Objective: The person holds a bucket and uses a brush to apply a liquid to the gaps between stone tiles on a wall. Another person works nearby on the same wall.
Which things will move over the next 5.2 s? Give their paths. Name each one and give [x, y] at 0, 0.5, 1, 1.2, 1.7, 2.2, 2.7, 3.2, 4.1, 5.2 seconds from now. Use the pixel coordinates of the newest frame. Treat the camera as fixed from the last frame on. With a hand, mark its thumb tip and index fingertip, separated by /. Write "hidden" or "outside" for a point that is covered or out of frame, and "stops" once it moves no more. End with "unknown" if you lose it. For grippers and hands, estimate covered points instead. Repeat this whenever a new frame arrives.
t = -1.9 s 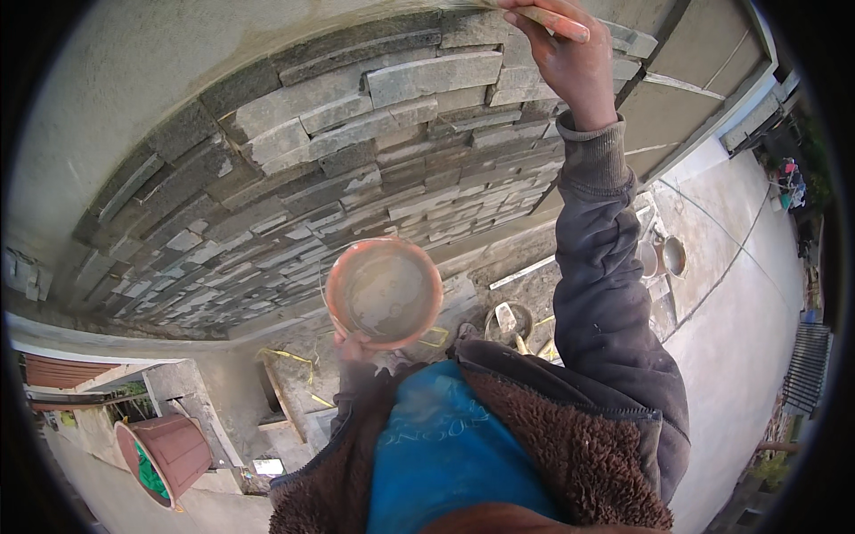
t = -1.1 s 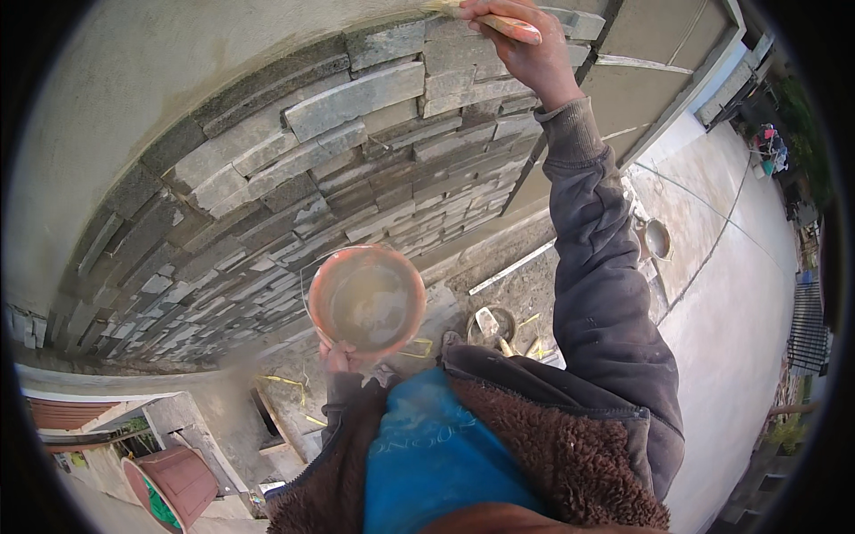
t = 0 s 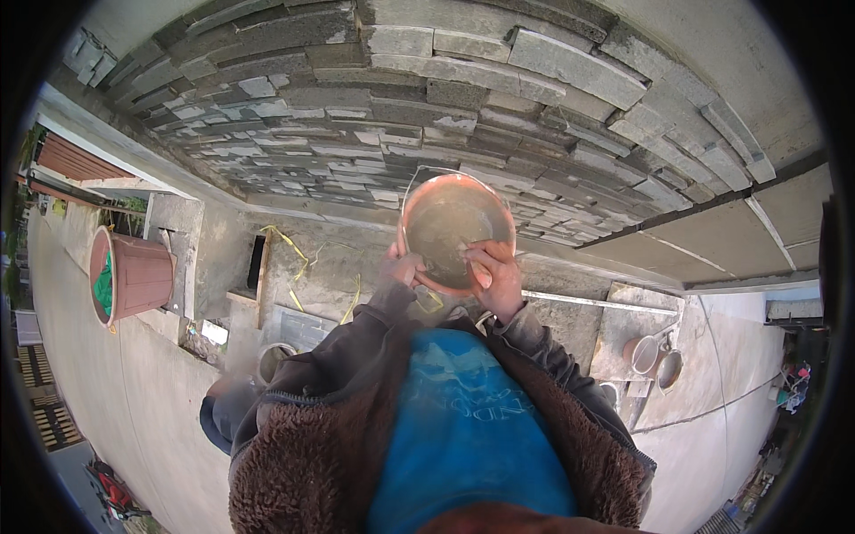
small orange bucket: [457, 234] [420, 226] [382, 233] [371, 233] [360, 231] [353, 236] [353, 238] [344, 245] [369, 238] [366, 239]
paintbrush with orange-tipped wooden handle: [472, 264] [441, 256] [448, 35] [453, 44] [389, 112] [422, 118] [336, 110] [318, 141] [367, 237] [370, 124]
left hand: [416, 262]/[410, 249] [380, 257]/[376, 242] [345, 262]/[340, 248] [338, 263]/[332, 250] [325, 262]/[320, 249] [318, 266]/[315, 250] [321, 270]/[316, 253] [316, 271]/[312, 256] [331, 266]/[328, 250] [329, 267]/[326, 249]
right hand: [475, 270]/[471, 256] [431, 251]/[430, 241] [450, 41]/[456, 21] [456, 64]/[460, 46] [397, 109]/[401, 97] [407, 116]/[402, 106] [328, 125]/[319, 125] [318, 145]/[308, 142] [360, 242]/[364, 230] [368, 128]/[363, 119]

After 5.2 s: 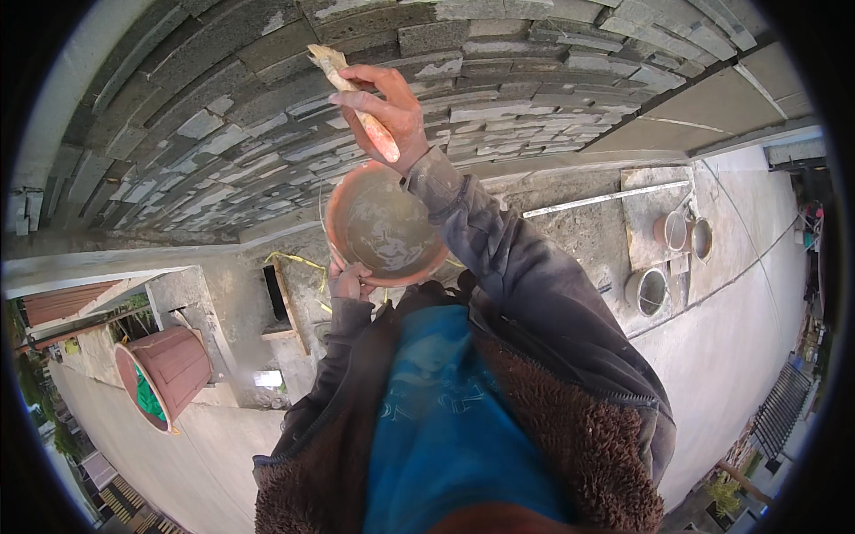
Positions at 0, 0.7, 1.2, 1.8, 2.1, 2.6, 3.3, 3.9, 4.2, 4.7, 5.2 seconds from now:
small orange bucket: [386, 224] [394, 219] [393, 223] [403, 224] [403, 225] [398, 229] [390, 227] [395, 227] [390, 228] [398, 216] [419, 205]
paintbrush with orange-tipped wooden handle: [354, 101] [488, 37] [521, 21] [438, 0] [325, 8] outside outside [349, 37] [334, 66] [397, 216] [430, 234]
left hand: [362, 269]/[350, 252] [365, 267]/[350, 243] [363, 268]/[352, 248] [374, 269]/[362, 252] [376, 268]/[364, 252] [373, 273]/[360, 256] [368, 272]/[353, 252] [371, 274]/[358, 258] [368, 273]/[356, 258] [370, 261]/[359, 245] [388, 241]/[376, 220]
right hand: [353, 107]/[345, 98] [473, 40]/[472, 30] [502, 11]/[508, 2] [452, 4]/outside [319, 25]/[296, 18] outside outside [322, 38]/[323, 24] [323, 72]/[308, 59] [394, 224]/[396, 219] [422, 248]/[420, 230]

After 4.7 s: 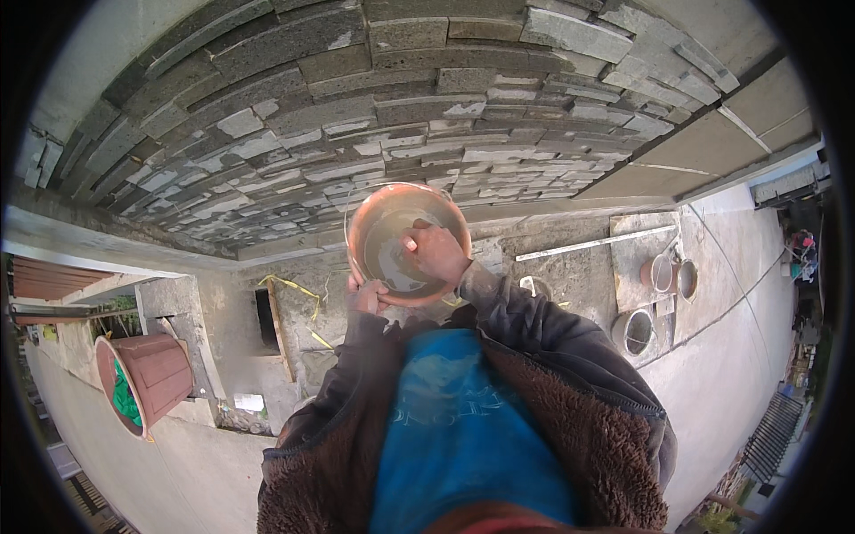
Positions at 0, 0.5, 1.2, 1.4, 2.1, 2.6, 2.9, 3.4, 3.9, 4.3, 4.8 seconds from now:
small orange bucket: [407, 244] [429, 236] [445, 233] [442, 236] [446, 228] [460, 228] [474, 227] [498, 224] [508, 224] [489, 231] [523, 247]
paintbrush with orange-tipped wooden handle: [410, 242] [444, 257] [605, 71] [505, 61] [613, 67] [660, 85] [659, 83] [627, 175] [554, 235] [544, 242] [541, 255]
left hand: [378, 285]/[368, 269] [397, 267]/[387, 246] [421, 277]/[406, 256] [418, 278]/[402, 258] [422, 272]/[404, 247] [438, 272]/[419, 248] [454, 272]/[437, 248] [472, 265]/[459, 247] [475, 258]/[465, 230] [433, 223]/[420, 212] [523, 240]/[516, 249]
right hand: [407, 249]/[409, 245] [435, 270]/[436, 253] [524, 63]/[532, 53] [506, 71]/[511, 59] [601, 65]/[606, 57] [646, 74]/[656, 71] [652, 78]/[654, 71] [623, 162]/[617, 164] [545, 245]/[539, 250] [542, 252]/[536, 244] [539, 264]/[536, 250]

